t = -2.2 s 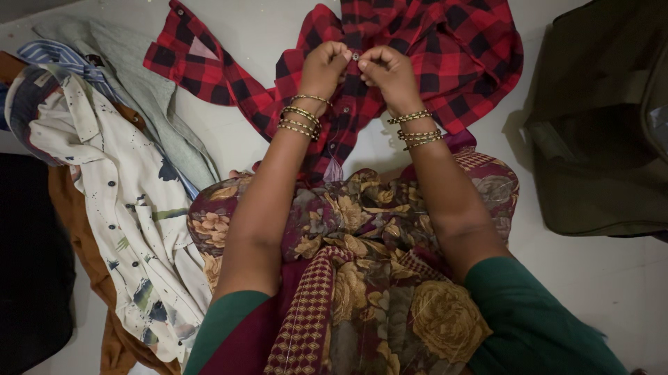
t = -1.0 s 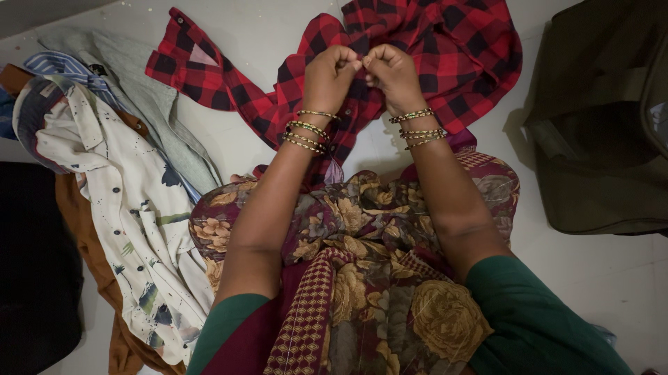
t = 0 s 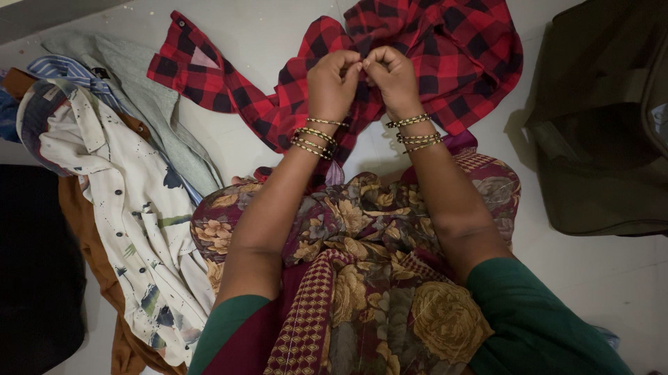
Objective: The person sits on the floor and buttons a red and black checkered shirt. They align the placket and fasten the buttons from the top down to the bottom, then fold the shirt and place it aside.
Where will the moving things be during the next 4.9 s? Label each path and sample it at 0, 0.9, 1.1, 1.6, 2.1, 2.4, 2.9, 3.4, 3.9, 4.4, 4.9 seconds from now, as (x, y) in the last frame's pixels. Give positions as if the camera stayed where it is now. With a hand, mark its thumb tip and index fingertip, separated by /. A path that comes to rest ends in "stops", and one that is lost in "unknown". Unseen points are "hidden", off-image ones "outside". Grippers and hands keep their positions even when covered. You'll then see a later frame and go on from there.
red and black checkered shirt: (391, 63) (393, 63) (393, 63) (392, 64) (391, 64) (392, 64) (391, 62) (388, 61) (376, 63) (381, 60) (388, 61)
left hand: (357, 65)/(354, 60) (356, 64)/(354, 58) (357, 64)/(356, 60) (355, 67)/(358, 60) (356, 66)/(357, 61) (358, 66)/(359, 61) (355, 69)/(360, 56) (345, 64)/(342, 60) (346, 92)/(337, 89) (346, 69)/(344, 74) (360, 71)/(357, 74)
right hand: (366, 62)/(366, 65) (365, 65)/(368, 60) (364, 65)/(370, 54) (365, 66)/(364, 56) (366, 64)/(367, 58) (367, 64)/(368, 60) (363, 66)/(371, 64) (371, 50)/(370, 46) (367, 56)/(373, 26) (371, 74)/(368, 67) (373, 71)/(372, 67)

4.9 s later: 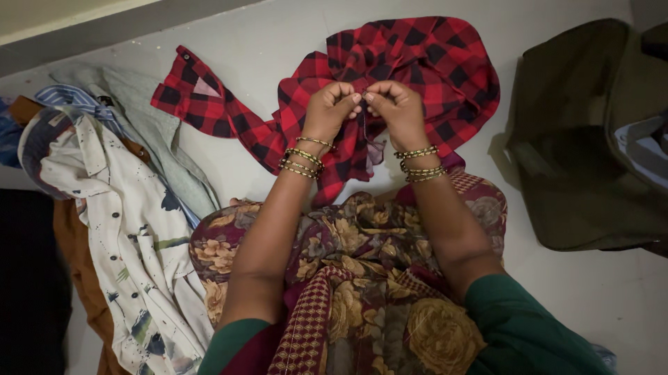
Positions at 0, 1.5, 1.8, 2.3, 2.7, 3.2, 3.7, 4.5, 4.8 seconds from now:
left hand: (357, 95)/(355, 98) (361, 101)/(358, 96) (362, 103)/(358, 98) (361, 103)/(360, 98) (362, 104)/(361, 97) (361, 102)/(360, 93) (351, 99)/(352, 90) (358, 106)/(358, 95) (356, 101)/(347, 87)

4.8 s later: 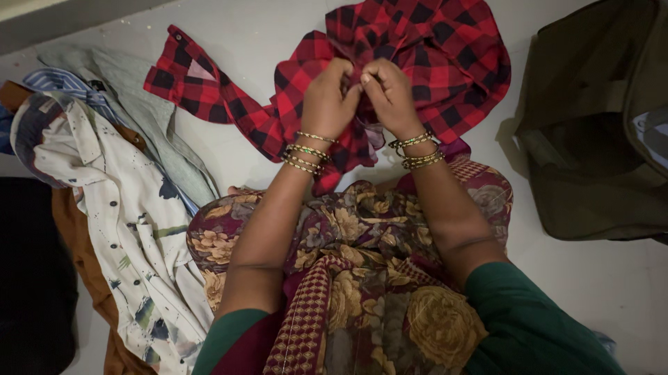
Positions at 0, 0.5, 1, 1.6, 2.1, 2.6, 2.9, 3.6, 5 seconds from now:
red and black checkered shirt: (386, 71) (382, 76) (377, 65) (372, 71) (376, 67) (376, 65) (380, 66) stops
left hand: (358, 88)/(348, 73) (320, 57)/(315, 48) (285, 37)/(264, 19) (333, 84)/(342, 106) (336, 80)/(335, 82) (348, 76)/(345, 73) (360, 84)/(357, 79) (363, 85)/(356, 85) (362, 85)/(358, 87)
right hand: (365, 77)/(367, 79) (349, 130)/(348, 110) (391, 86)/(395, 78) (368, 96)/(368, 89) (352, 131)/(352, 122) (380, 90)/(375, 87) (377, 81)/(373, 80) (372, 84)/(374, 80) (372, 83)/(376, 84)

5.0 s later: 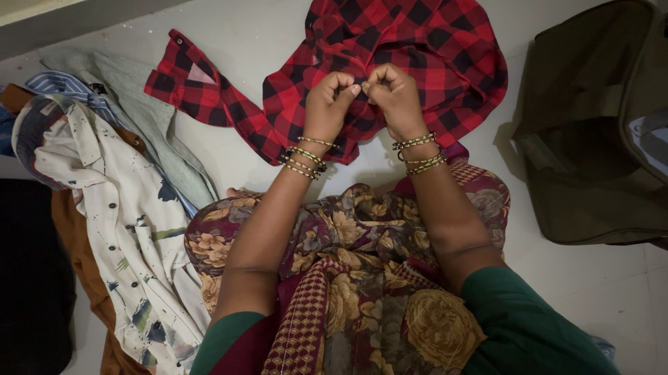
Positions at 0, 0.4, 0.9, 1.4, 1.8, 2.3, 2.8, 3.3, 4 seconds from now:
red and black checkered shirt: (379, 68) (378, 68) (378, 67) (379, 67) (379, 66) (378, 68) (376, 69) (373, 103) (383, 153)
left hand: (357, 87)/(354, 88) (357, 87)/(352, 84) (350, 85)/(349, 79) (352, 88)/(350, 82) (353, 88)/(352, 81) (352, 91)/(355, 82) (354, 93)/(355, 90) (381, 187)/(386, 190) (343, 144)/(337, 121)
right hand: (367, 85)/(371, 86) (366, 86)/(370, 86) (362, 88)/(363, 84) (363, 90)/(366, 84) (365, 88)/(367, 74) (363, 88)/(368, 82) (365, 96)/(363, 86) (358, 111)/(364, 83) (463, 138)/(436, 106)

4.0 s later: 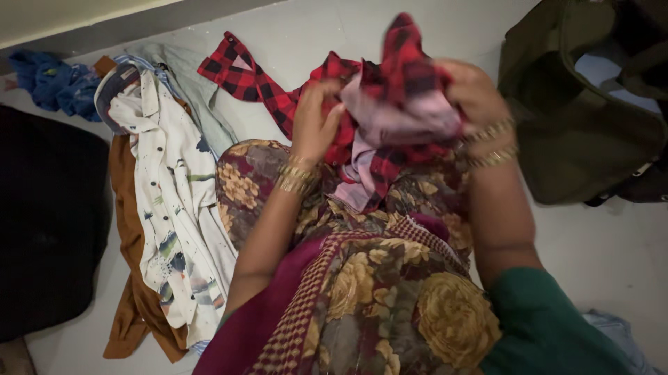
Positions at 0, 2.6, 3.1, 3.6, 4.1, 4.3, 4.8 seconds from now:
red and black checkered shirt: (376, 115) hidden hidden (224, 88) (8, 257) (28, 325) (225, 237)

